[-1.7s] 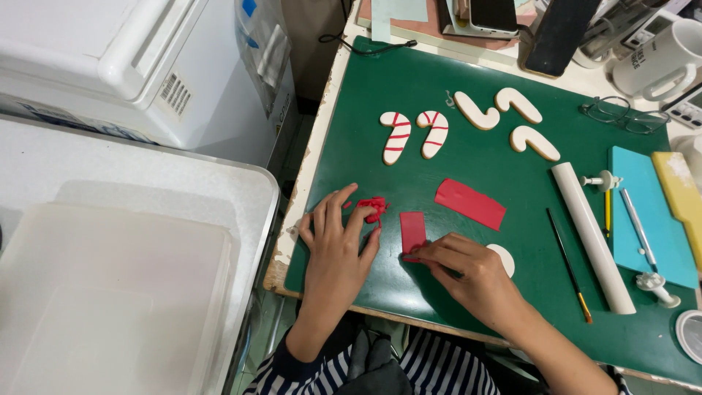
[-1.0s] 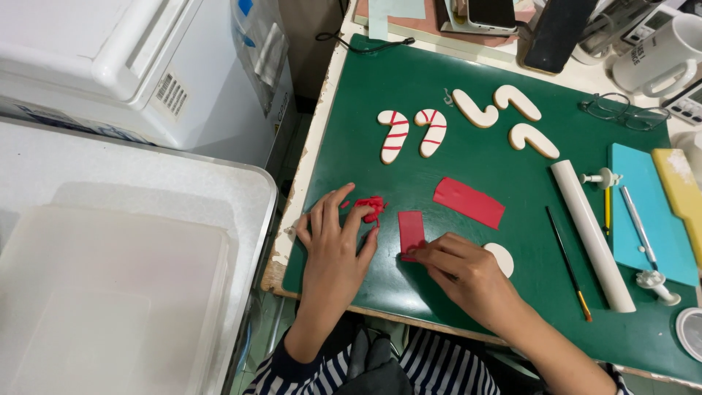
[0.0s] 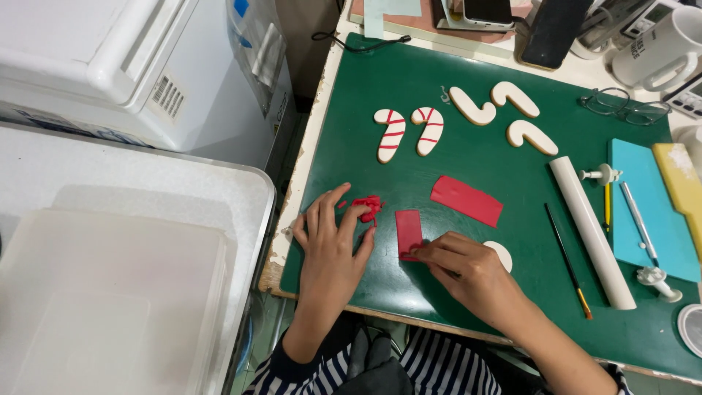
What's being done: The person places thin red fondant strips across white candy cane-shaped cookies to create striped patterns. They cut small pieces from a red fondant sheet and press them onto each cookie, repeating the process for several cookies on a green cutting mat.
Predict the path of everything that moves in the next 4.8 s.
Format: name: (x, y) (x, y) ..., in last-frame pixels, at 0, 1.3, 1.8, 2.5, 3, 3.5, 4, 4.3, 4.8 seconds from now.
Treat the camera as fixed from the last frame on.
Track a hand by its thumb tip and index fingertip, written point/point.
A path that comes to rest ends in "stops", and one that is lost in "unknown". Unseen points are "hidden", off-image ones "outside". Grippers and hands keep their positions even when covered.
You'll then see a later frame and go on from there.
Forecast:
small metal blade: (408, 255) (530, 249) (526, 255) (520, 254) (521, 254) (520, 253) (521, 253) (523, 252) (531, 245)
white candy cane cookie: (497, 258) (498, 268) (507, 272) (499, 271) stops
thin red fondant strip: (409, 259) (524, 255) (520, 260) (516, 260) stops
left hand: (369, 228)/(369, 213) (489, 294)/(498, 239) (510, 303)/(526, 255) (508, 305)/(519, 260) (508, 303)/(520, 263) stops
right hand: (424, 263)/(412, 256) (548, 254)/(533, 243) (543, 259)/(527, 251) (540, 257)/(523, 250) (541, 256)/(522, 249) (537, 254)/(522, 244) (535, 254)/(520, 244) (533, 258)/(524, 253) (548, 251)/(541, 245)

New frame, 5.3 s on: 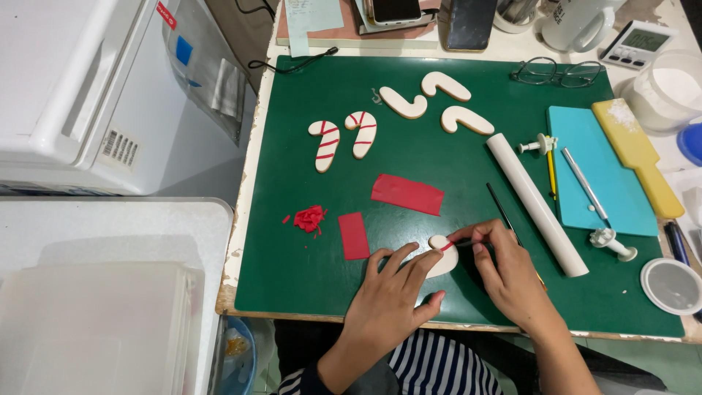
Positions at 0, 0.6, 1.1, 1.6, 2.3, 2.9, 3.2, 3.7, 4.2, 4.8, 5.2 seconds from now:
small metal blade: (464, 241) (465, 238) (465, 241) (465, 243) (467, 240) (429, 267) (428, 248) (349, 262) (344, 256) stops
left hand: (440, 289)/(439, 255) (439, 289)/(441, 250) (442, 290)/(445, 250) (442, 291)/(444, 250) (441, 290)/(444, 249) (421, 275)/(410, 275) (333, 240)/(331, 232) (300, 234)/(302, 219) (298, 238)/(309, 215) (312, 242)/(313, 222) (311, 242)/(313, 221)
right hand: (478, 242)/(476, 251) (478, 241)/(473, 243) (471, 241)/(468, 238) (468, 243)/(468, 239) (471, 240)/(469, 236) (437, 266)/(430, 265) (439, 253)/(433, 247) (365, 265)/(357, 261) (355, 260)/(350, 256) (355, 259)/(346, 253) (355, 258)/(350, 258)

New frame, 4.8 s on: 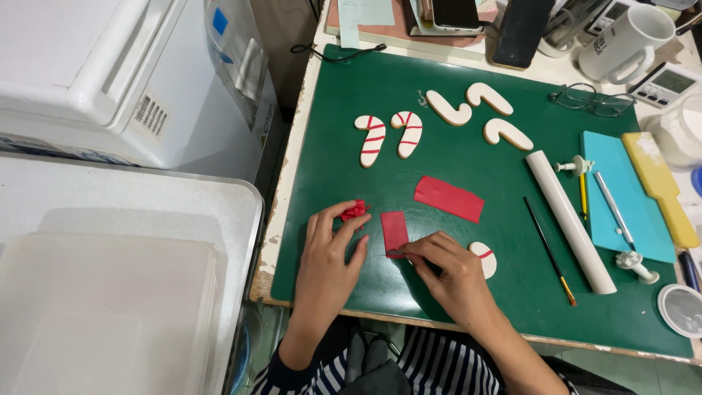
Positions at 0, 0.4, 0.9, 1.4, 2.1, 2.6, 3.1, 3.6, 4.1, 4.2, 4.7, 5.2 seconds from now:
small metal blade: (396, 252) (396, 253) (397, 253) (399, 252) (428, 258) (505, 262) stops
thin red fondant strip: hidden (396, 257) (396, 257) (400, 256) (427, 264) (500, 267) (498, 267) (499, 268) (500, 268) (501, 269) (490, 262) (490, 262)
left hand: (366, 237)/(370, 216) (366, 236)/(370, 215) (366, 237)/(369, 214) (366, 236)/(369, 213) (365, 237)/(369, 215) (461, 286)/(473, 261) (478, 292)/(482, 267) (482, 297)/(482, 271) (484, 300)/(489, 273) (486, 303)/(492, 274) (493, 310)/(494, 282) (490, 310)/(494, 280)
right hand: (408, 257)/(400, 251) (407, 256)/(404, 256) (412, 255)/(406, 256) (414, 254)/(408, 257) (448, 258)/(438, 257) (518, 268)/(516, 260) (517, 267)/(511, 261) (513, 268)/(508, 258) (512, 268)/(509, 258) (512, 267)/(509, 258) (513, 267)/(509, 258) (511, 270)/(511, 266)

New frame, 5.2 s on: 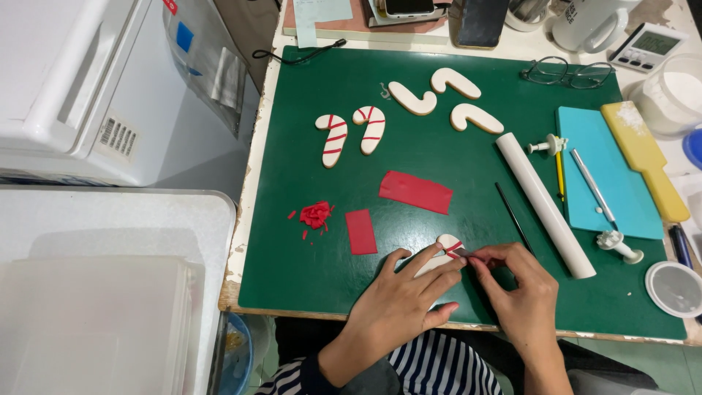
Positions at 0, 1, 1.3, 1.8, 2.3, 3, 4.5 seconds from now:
small metal blade: (463, 253) (494, 264) (497, 259) (486, 264) (480, 270) (475, 271) (388, 262)
thin red fondant strip: (453, 255) (464, 260) (466, 262) (456, 250) stops
left hand: (455, 303)/(457, 272) (449, 290)/(447, 269) (449, 290)/(455, 268) (445, 292)/(462, 271) (432, 280)/(438, 262) (429, 279)/(434, 261) (318, 230)/(323, 209)
right hand: (474, 261)/(474, 257) (501, 271)/(507, 278) (503, 267)/(507, 267) (488, 267)/(492, 248) (480, 274)/(485, 257) (474, 278)/(481, 260) (402, 265)/(390, 261)

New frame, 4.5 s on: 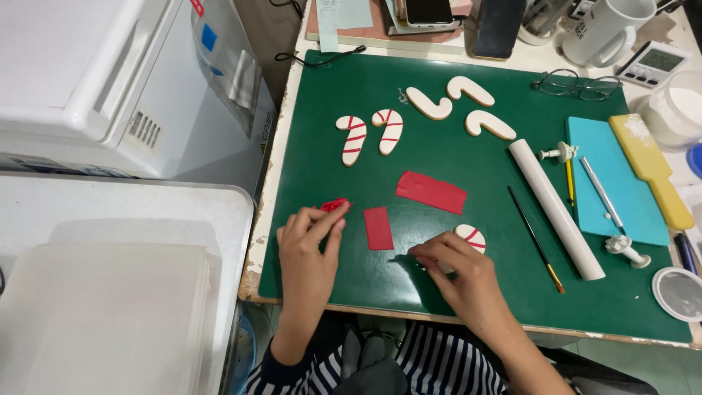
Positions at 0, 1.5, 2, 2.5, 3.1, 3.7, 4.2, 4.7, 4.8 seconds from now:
small metal blade: (408, 256) (371, 245) (371, 243) (371, 244) (371, 243) (372, 244) (377, 243) (402, 248) (439, 244)
thin red fondant strip: hidden hidden hidden hidden (372, 248) (372, 248) (376, 248) (401, 253) (437, 249)
left hand: (341, 223)/(346, 203) (344, 242)/(346, 211) (347, 240)/(346, 211) (347, 240)/(346, 212) (348, 240)/(346, 212) (349, 240)/(347, 212) (349, 240)/(347, 212) (346, 240)/(348, 213) (349, 242)/(352, 218)
right hand: (422, 258)/(410, 255) (388, 246)/(379, 243) (384, 245)/(376, 242) (385, 245)/(377, 242) (388, 248)/(375, 244) (389, 246)/(377, 245) (392, 246)/(382, 243) (417, 249)/(405, 245) (455, 246)/(446, 241)

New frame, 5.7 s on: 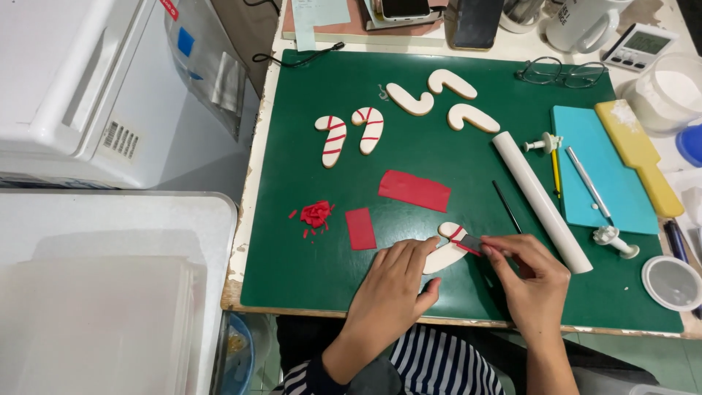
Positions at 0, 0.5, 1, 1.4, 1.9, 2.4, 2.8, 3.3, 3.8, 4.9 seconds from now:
small metal blade: (472, 242) (455, 249) (453, 249) (453, 249) (454, 249) (457, 254) (478, 255) (475, 262) (471, 261) (470, 271)
thin red fondant strip: (467, 249) (453, 255) (452, 255) (454, 257) (456, 258) (456, 259) (457, 260) (450, 257) stops
left hand: (435, 279)/(436, 244) (435, 280)/(437, 247) (436, 280)/(436, 248) (435, 280)/(443, 254) (435, 281)/(448, 256) (436, 281)/(448, 253) (435, 281)/(449, 255) (432, 279)/(439, 252) (428, 278)/(432, 250) (442, 288)/(439, 257)
right hand: (486, 246)/(482, 240) (471, 251)/(464, 246) (466, 253)/(461, 245) (466, 255)/(462, 245) (463, 256)/(462, 246) (464, 262)/(461, 254) (483, 264)/(488, 259) (498, 264)/(486, 263) (493, 265)/(480, 259) (490, 274)/(480, 278)

